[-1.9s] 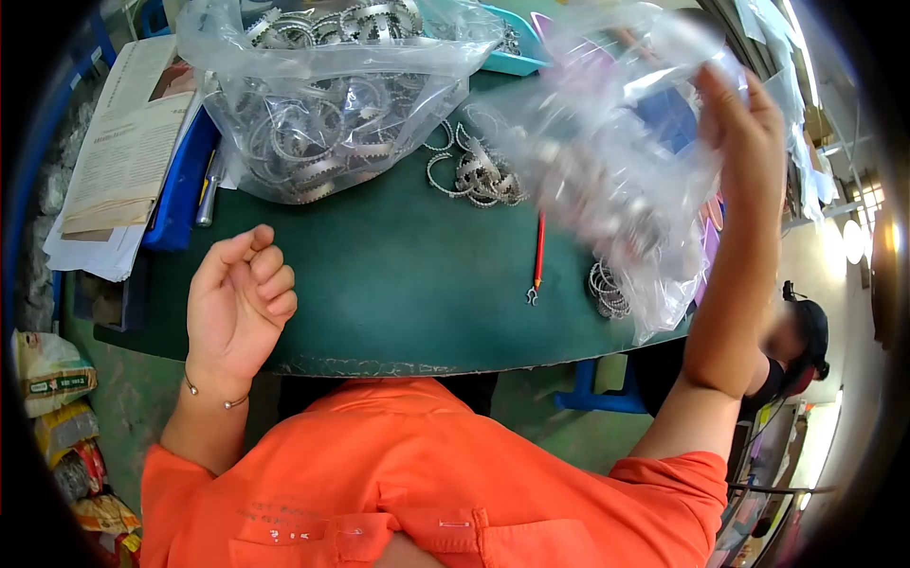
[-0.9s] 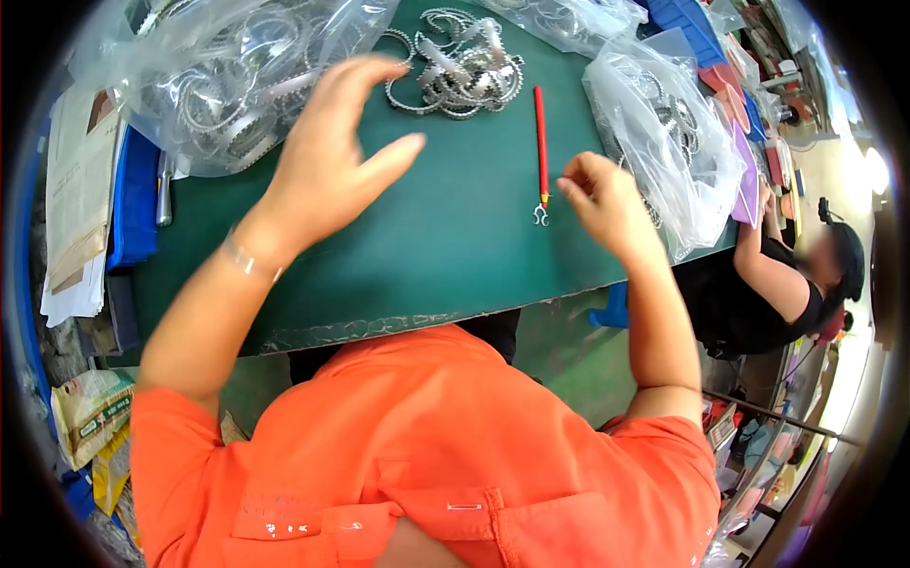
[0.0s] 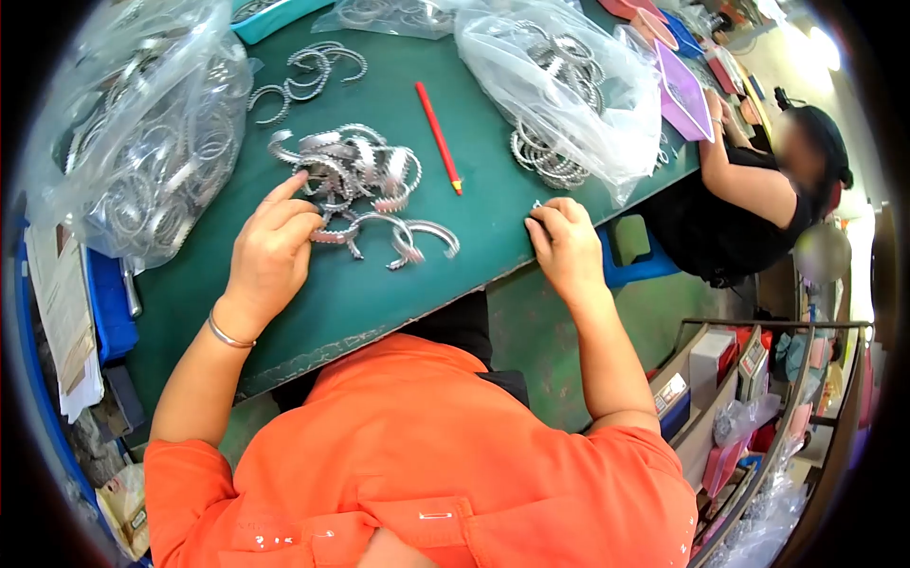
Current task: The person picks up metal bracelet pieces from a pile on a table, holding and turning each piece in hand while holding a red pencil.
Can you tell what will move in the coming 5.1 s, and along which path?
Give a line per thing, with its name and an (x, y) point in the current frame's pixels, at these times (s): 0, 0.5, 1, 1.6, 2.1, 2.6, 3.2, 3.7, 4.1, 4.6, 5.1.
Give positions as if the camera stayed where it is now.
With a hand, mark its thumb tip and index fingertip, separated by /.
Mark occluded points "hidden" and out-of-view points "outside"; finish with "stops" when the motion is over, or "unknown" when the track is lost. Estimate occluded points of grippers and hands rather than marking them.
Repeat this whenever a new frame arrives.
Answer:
red pencil: (439, 138) (439, 138) (398, 22) (345, 94) (502, 175) (473, 223) (497, 238) (444, 183) (429, 153) (429, 170) (431, 166)
tangled bunch of metal bracelets: (358, 182) (350, 183) (342, 196) (341, 197) (344, 180) (337, 178) stops
serrated metal cuff bracelet: hidden hidden hidden hidden hidden (404, 241) (386, 203) (338, 137) (343, 129) (340, 131) (353, 130)
left hand: (302, 228)/(313, 222) (304, 194)/(297, 141) (296, 236)/(275, 201) (288, 116)/(270, 106) (318, 259)/(306, 188) (318, 319)/(303, 278) (329, 331)/(320, 317) (330, 335)/(321, 321) (329, 332)/(321, 319) (333, 337)/(327, 326) (331, 339)/(325, 327)
right hand: (536, 222)/(540, 215) (488, 183)/(495, 173) (364, 36)/(368, 34) (325, 112)/(315, 101) (449, 172)/(472, 173) (436, 230)/(454, 227) (418, 235)/(461, 233) (366, 172)/(402, 171) (364, 148)/(391, 144) (365, 157)/(394, 159) (371, 151)/(397, 152)

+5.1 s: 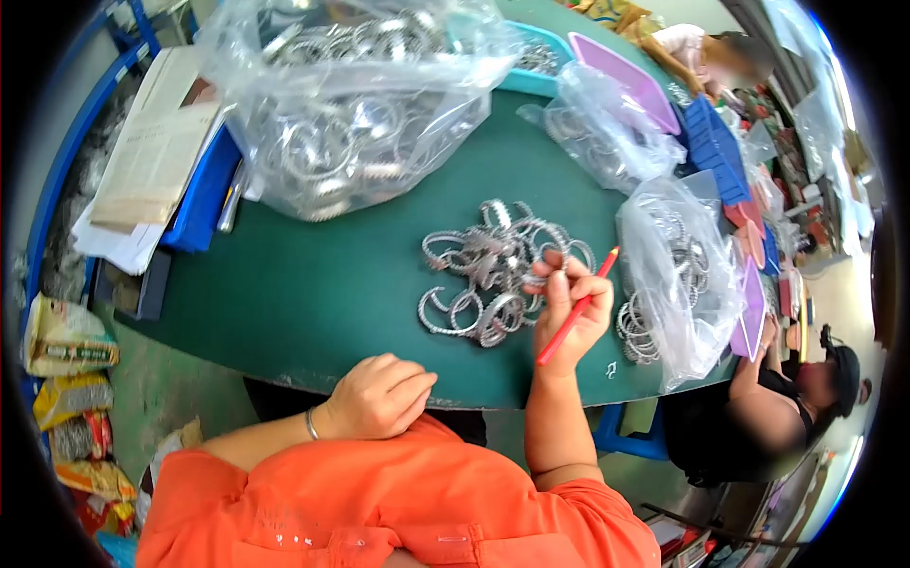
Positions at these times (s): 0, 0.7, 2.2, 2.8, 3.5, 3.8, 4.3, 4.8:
red pencil: (579, 307) (841, 407) (481, 389) (520, 338) (520, 334) (546, 379) hidden hidden
serrated metal cuff bracelet: (547, 247) hidden (404, 391) (415, 373) (386, 303) (397, 310) stops
left hand: (422, 391)/(428, 380) (417, 405)/(425, 392) (398, 393)/(388, 374) (401, 379)/(394, 366) (378, 301)/(385, 291) (371, 306)/(380, 295) (374, 304)/(381, 295) (374, 305)/(381, 279)
right hand: (555, 275)/(573, 288) (846, 388)/(848, 394) (439, 405)/(459, 378) (499, 335)/(514, 296) (498, 328)/(518, 289) (515, 361)/(541, 353) (645, 351)/(683, 280) (679, 461)/(760, 417)

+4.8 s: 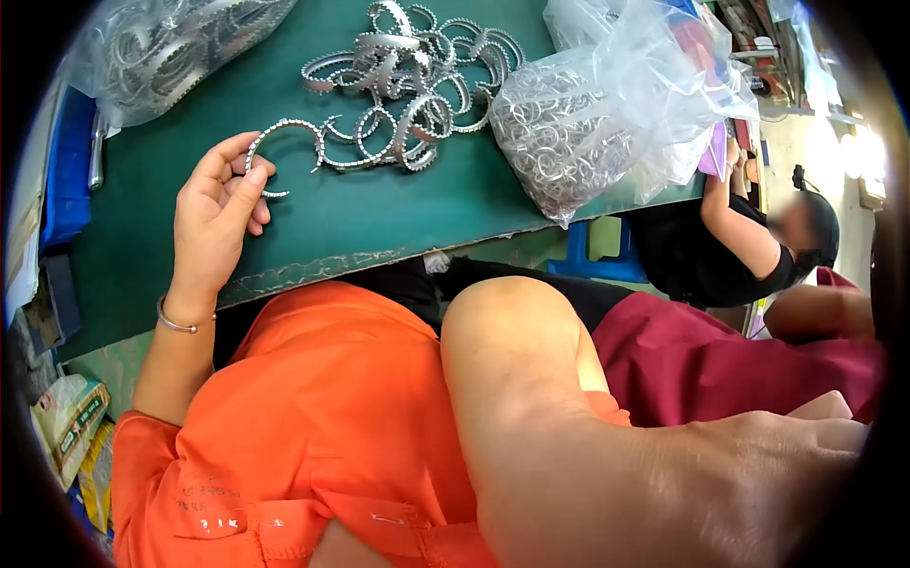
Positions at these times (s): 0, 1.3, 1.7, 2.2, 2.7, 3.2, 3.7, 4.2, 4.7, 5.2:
red pencil: hidden (725, 238) (686, 296) (686, 317) (697, 315) (653, 208) (608, 193) (590, 213) (592, 215) (584, 212)
clear bag of small rings: (583, 131) (623, 106) (585, 142) (582, 153) (597, 139) (562, 111) stops
small silver ring: hidden hidden hidden hidden (563, 99) (597, 135) (551, 132) (546, 151) (547, 151) (538, 149)
left hand: (256, 168)/(258, 136) (676, 221)/(709, 200) (540, 271)/(524, 214) (554, 143)/(562, 131) (558, 99)/(574, 91) (559, 123)/(575, 114) (531, 136)/(554, 111) (494, 125)/(502, 117) (512, 144)/(552, 122) (503, 138)/(527, 124)
right hand: (741, 280)/(823, 221) (631, 167)/(676, 190) (653, 215)/(683, 262) (658, 238)/(684, 293) (620, 273)/(692, 273) (614, 148)/(639, 168) (562, 153)/(591, 166) (550, 160)/(588, 183) (557, 162)/(592, 185) (542, 165)/(582, 184)

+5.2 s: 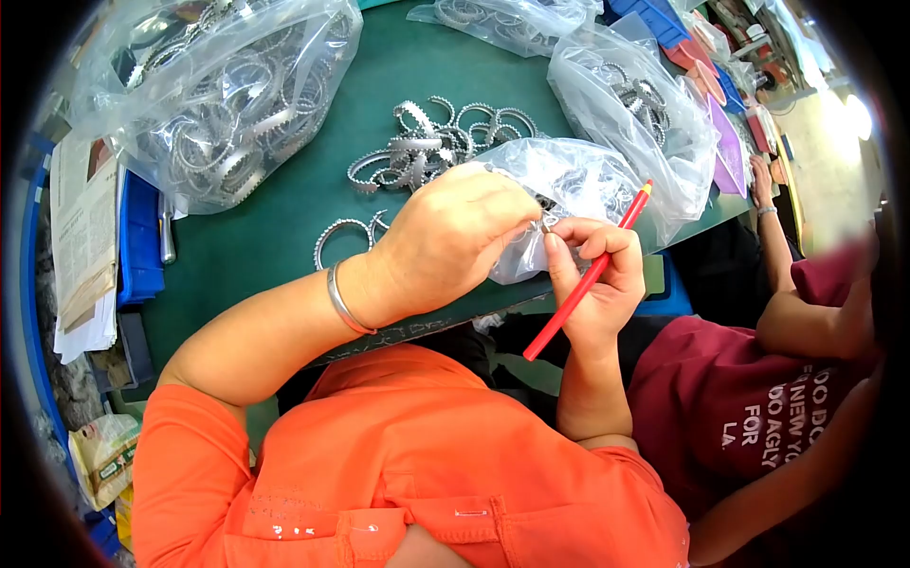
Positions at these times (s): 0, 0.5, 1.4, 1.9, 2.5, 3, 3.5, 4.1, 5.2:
red pencil: (590, 274) (589, 271) (580, 273) (577, 272) (576, 275) (631, 275) (615, 297) (488, 342) (459, 349)
small silver ring: (546, 227) (546, 217) (544, 222) (545, 225) (543, 227) (600, 232) (596, 263) (447, 324) (422, 322)
small silver ring: hidden hidden hidden hidden hidden hidden (560, 258) (408, 306) (405, 332)
left hand: (515, 224)/(530, 212) (529, 218)/(548, 190) (526, 226)/(526, 208) (521, 222)/(518, 176) (521, 222)/(511, 185) (505, 227)/(519, 212) (558, 277)/(575, 221) (403, 309)/(397, 255) (396, 322)/(410, 311)
right hand: (551, 240)/(585, 251) (547, 232)/(582, 243) (545, 236)/(559, 216) (544, 237)/(556, 217) (540, 242)/(560, 226) (599, 222)/(606, 206) (589, 256)/(590, 225) (450, 320)/(450, 307) (422, 321)/(425, 306)

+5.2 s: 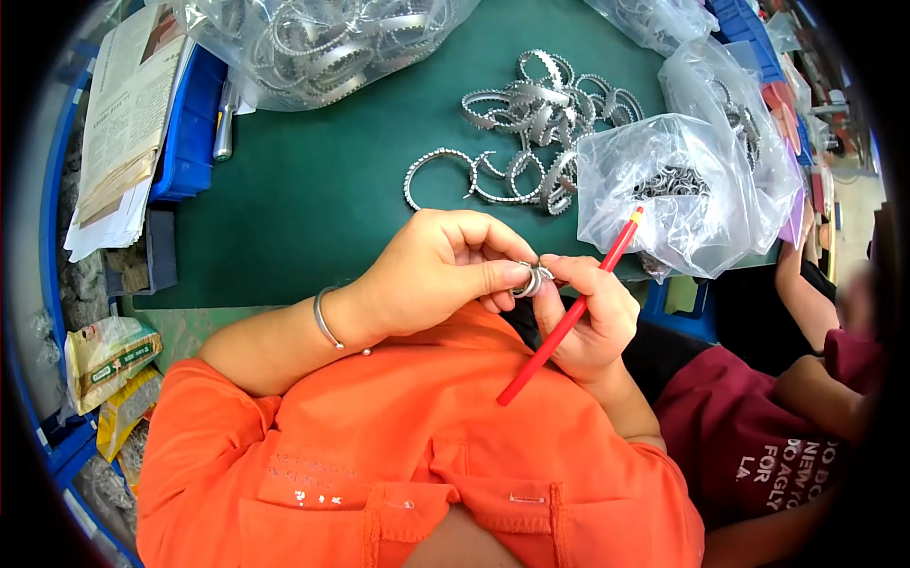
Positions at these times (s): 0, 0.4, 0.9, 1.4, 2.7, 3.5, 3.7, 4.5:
red pencil: (573, 311) (577, 314) (572, 309) (758, 278) (700, 274) (714, 253) (688, 229) (695, 260)
clear bag of small rings: (665, 192) (665, 192) (665, 192) (665, 192) (686, 211) (680, 201) (678, 195) (687, 189)
small silver ring: (542, 275) (542, 279) (526, 275) hidden hidden (701, 248) (697, 245) (681, 235)
small silver ring: (525, 283) (521, 263) hidden hidden hidden hidden hidden (652, 213)
left hand: (521, 270)/(533, 262) (517, 255)/(532, 262) (517, 266)/(525, 256) (504, 239)/(510, 220) (624, 190)/(625, 183) (643, 204)/(640, 195) (641, 206)/(636, 197) (638, 201)/(647, 191)
right hand: (538, 274)/(554, 262) (538, 273)/(552, 264) (526, 282)/(545, 277) (702, 250)/(715, 226) (702, 281)/(700, 261) (715, 261)/(704, 234) (690, 225)/(684, 210) (679, 236)/(681, 219)

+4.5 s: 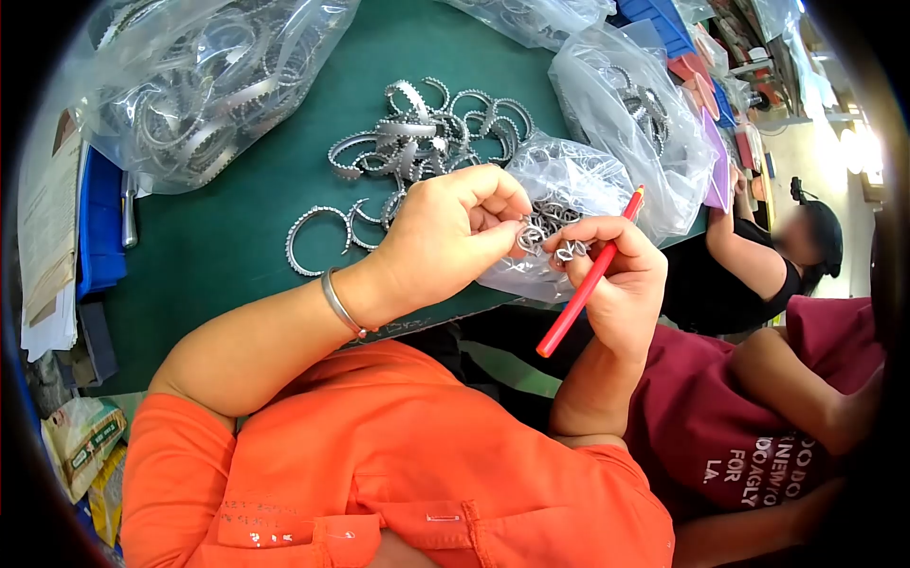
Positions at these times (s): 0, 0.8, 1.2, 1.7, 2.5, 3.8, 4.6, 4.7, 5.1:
red pencil: (591, 275) (581, 272) (590, 268) (575, 265) (574, 270) (624, 251) (707, 292) (749, 292) (755, 294)
clear bag of small rings: (562, 213) (562, 213) (562, 213) (562, 213) (562, 213) (580, 217) (638, 200) (656, 204) (675, 192)
small silver ring: (570, 251) (562, 250) (567, 241) (552, 249) (554, 253) hidden hidden hidden hidden
left hand: (513, 227)/(521, 214) (520, 233)/(517, 223) (514, 228)/(518, 221) (517, 238)/(531, 230) (519, 236)/(527, 237) (560, 200)/(586, 180) (656, 108)/(645, 100) (667, 117)/(658, 114) (636, 139)/(646, 129)
right hand: (569, 253)/(566, 235) (560, 255)/(560, 237) (570, 245)/(577, 228) (553, 246)/(554, 228) (548, 250)/(550, 231) (610, 225)/(620, 202) (693, 244)/(716, 264) (734, 228)/(753, 261) (731, 225)/(759, 260)

